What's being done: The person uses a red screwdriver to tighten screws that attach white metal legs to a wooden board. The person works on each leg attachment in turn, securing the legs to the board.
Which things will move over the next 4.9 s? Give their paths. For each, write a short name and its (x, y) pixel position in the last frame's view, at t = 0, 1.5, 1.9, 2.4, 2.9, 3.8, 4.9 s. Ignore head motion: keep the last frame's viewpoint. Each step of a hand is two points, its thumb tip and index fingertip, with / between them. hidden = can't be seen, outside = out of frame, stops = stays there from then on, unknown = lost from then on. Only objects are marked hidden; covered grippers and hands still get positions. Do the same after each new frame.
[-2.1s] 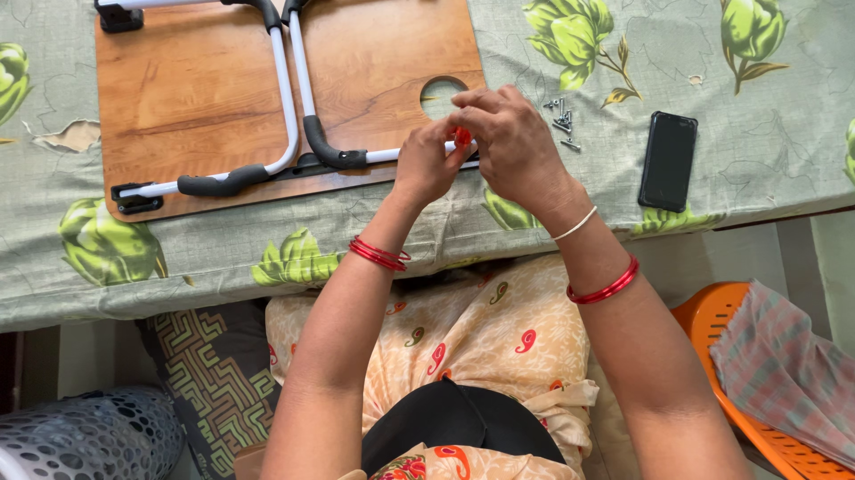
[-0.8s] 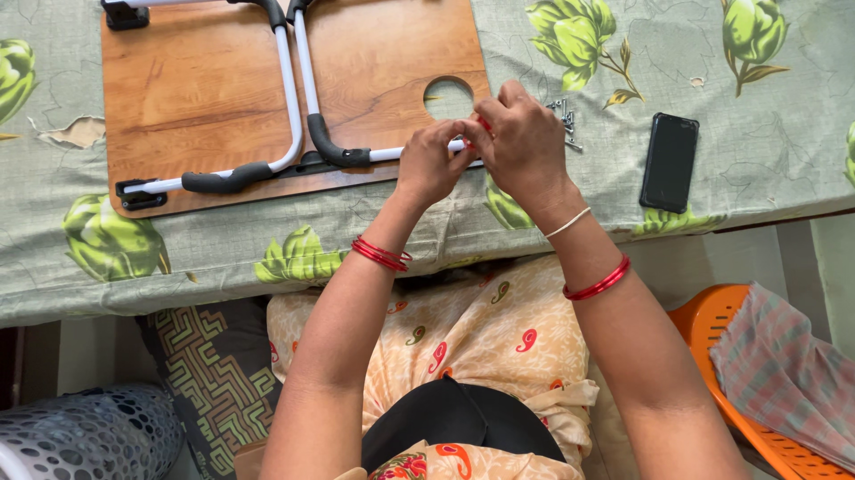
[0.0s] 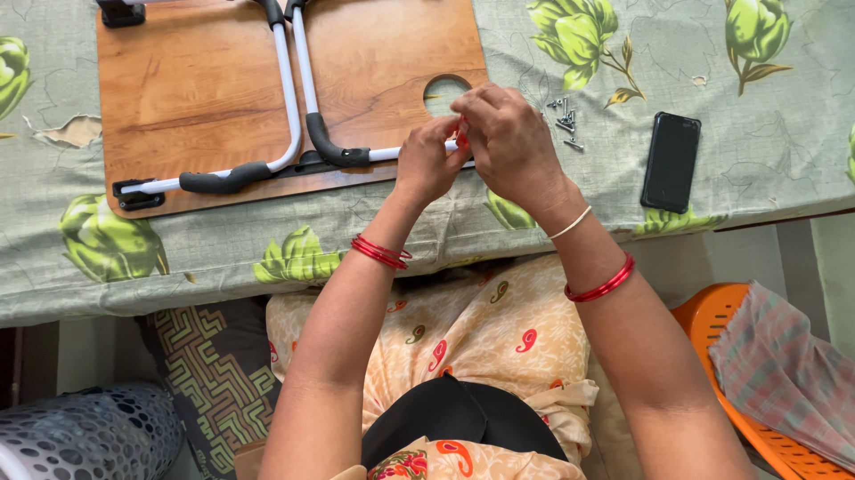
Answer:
red screwdriver: (462, 131) (470, 120) (461, 135) (460, 133) (471, 130) (466, 135) (502, 129)
left hand: (469, 140)/(462, 128) (467, 141)/(465, 127) (468, 141)/(463, 127) (464, 141)/(465, 128) (473, 142)/(468, 125) (471, 148)/(466, 139) (452, 168)/(449, 150)
right hand: (463, 119)/(458, 110) (459, 129)/(480, 121) (462, 129)/(456, 128) (465, 131)/(458, 115) (455, 133)/(468, 112) (464, 131)/(477, 126) (499, 119)/(521, 115)

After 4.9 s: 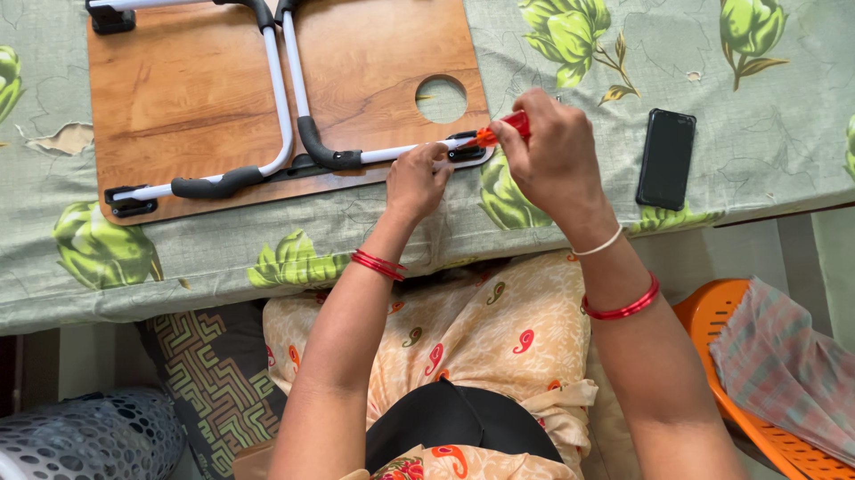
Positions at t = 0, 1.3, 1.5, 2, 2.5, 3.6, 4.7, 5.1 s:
red screwdriver: (497, 132) (524, 155) (525, 158) (521, 163) (506, 165) (518, 172) (475, 173) (370, 210)
left hand: (449, 169)/(445, 150) (442, 156)/(434, 162) (441, 160)/(432, 164) (444, 159)/(435, 159) (431, 157)/(425, 163) (461, 157)/(457, 169) (450, 138)/(460, 145) (330, 165)/(348, 172)
right hand: (493, 122)/(515, 118) (551, 146)/(552, 153) (554, 149)/(555, 156) (545, 158)/(553, 156) (523, 163)/(533, 159) (540, 171)/(549, 170) (511, 182)/(507, 182) (434, 170)/(440, 140)

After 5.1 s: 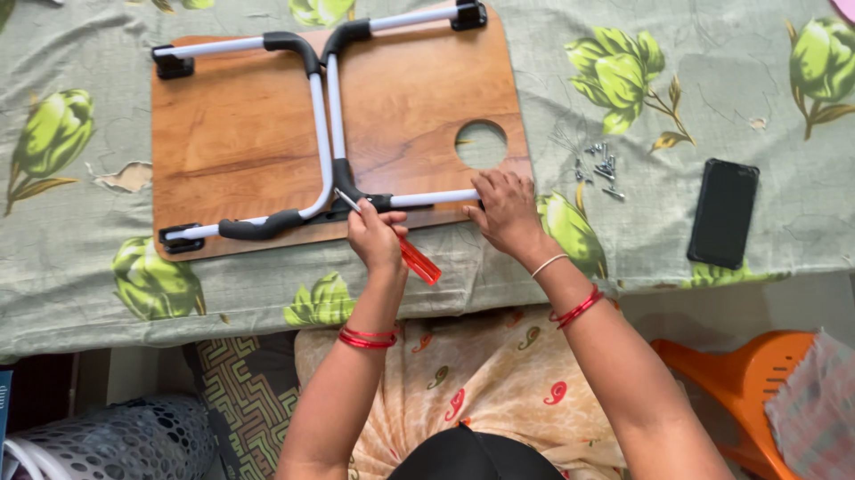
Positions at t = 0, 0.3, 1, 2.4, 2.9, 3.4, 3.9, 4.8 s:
red screwdriver: (399, 245) (400, 248) (413, 243) (371, 270) (377, 245) (436, 252) (464, 217) (492, 148)
wooden lap table board: (337, 131) (337, 131) (337, 131) (337, 131) (324, 157) (326, 170) (315, 200) (315, 200)
white metal leg frame: (335, 117) (334, 109) (335, 113) (342, 166) (330, 143) (325, 191) stops
left hand: (363, 201)/(380, 207) (371, 200)/(376, 215) (382, 191)/(390, 200) (390, 197)/(392, 225) (366, 173)/(383, 194) (420, 184)/(433, 228) (428, 173)/(457, 192) (478, 189)/(484, 168)
right hand: (466, 210)/(474, 180) (470, 190)/(476, 183) (470, 195)/(483, 190) (461, 252)/(456, 246) (435, 195)/(436, 190) (448, 231)/(452, 226) (475, 230)/(479, 222) (497, 137)/(507, 138)

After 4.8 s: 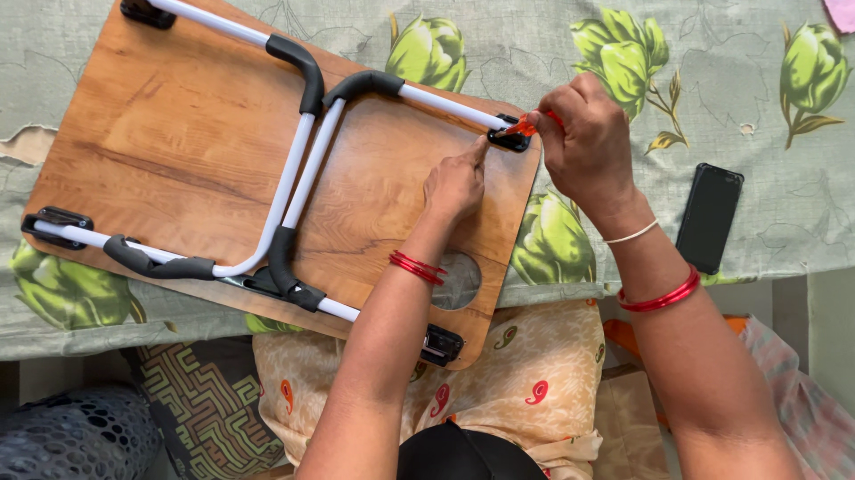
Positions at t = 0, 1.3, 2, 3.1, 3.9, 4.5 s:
red screwdriver: (524, 125) (523, 121) (525, 105) (531, 97) (531, 103) (521, 104)
left hand: (480, 162)/(487, 138) (477, 163)/(487, 136) (509, 117)/(496, 65) (538, 100)/(542, 61) (534, 108)/(541, 80) (525, 99)/(529, 60)
right hand: (531, 113)/(544, 116) (521, 106)/(540, 110) (527, 79)/(555, 66) (545, 80)/(547, 76) (542, 92)/(548, 85) (524, 96)/(526, 84)

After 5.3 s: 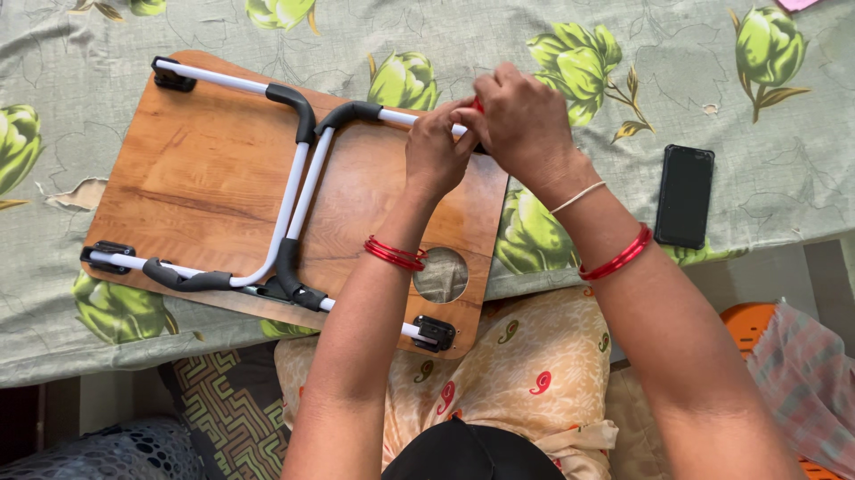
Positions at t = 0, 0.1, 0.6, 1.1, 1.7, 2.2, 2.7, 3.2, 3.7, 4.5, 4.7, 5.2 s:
red screwdriver: (476, 107) (472, 122) (467, 129) (471, 121) (475, 113) (476, 106) (467, 112) (471, 120) (473, 125) (465, 130) (472, 119) (472, 121)
left hand: (479, 126)/(474, 100) (482, 127)/(478, 113) (477, 124)/(476, 107) (482, 124)/(474, 107) (472, 126)/(474, 107) (475, 125)/(472, 106) (473, 131)/(468, 103) (477, 127)/(473, 108) (478, 130)/(472, 110) (479, 133)/(472, 121) (474, 132)/(472, 112) (478, 134)/(473, 123)

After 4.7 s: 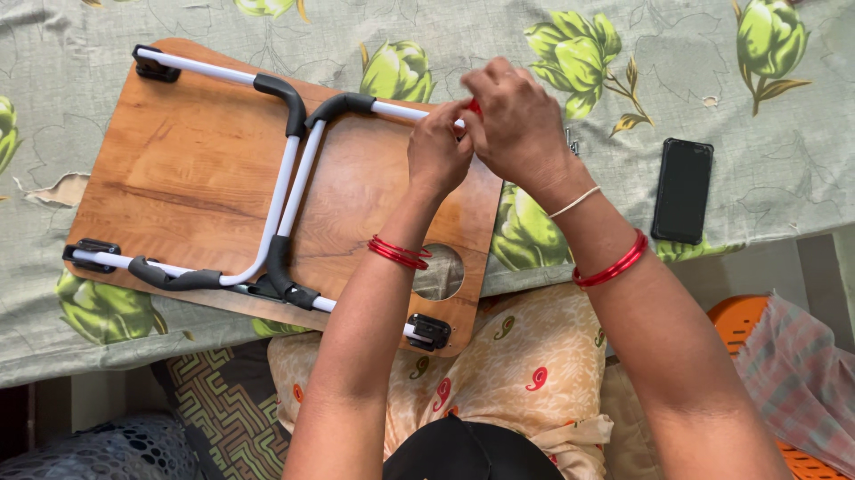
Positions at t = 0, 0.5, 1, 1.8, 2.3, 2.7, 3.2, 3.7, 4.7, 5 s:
red screwdriver: (473, 109) (473, 111) (471, 123) (471, 123) (477, 112) (489, 113) (535, 154) (507, 164) (510, 165) (536, 159)
left hand: (475, 122)/(473, 102) (479, 125)/(474, 113) (482, 124)/(476, 117) (484, 127)/(479, 116) (484, 124)/(480, 103) (464, 151)/(450, 125) (463, 159)/(455, 145) (455, 151)/(450, 154) (459, 158)/(455, 151) (463, 163)/(454, 157)
right hand: (465, 108)/(474, 92) (462, 109)/(491, 100) (469, 104)/(489, 100) (473, 107)/(492, 106) (471, 111)/(493, 98) (490, 100)/(511, 97) (572, 174)/(566, 181) (538, 187)/(534, 189) (542, 190)/(540, 188) (576, 185)/(573, 176)

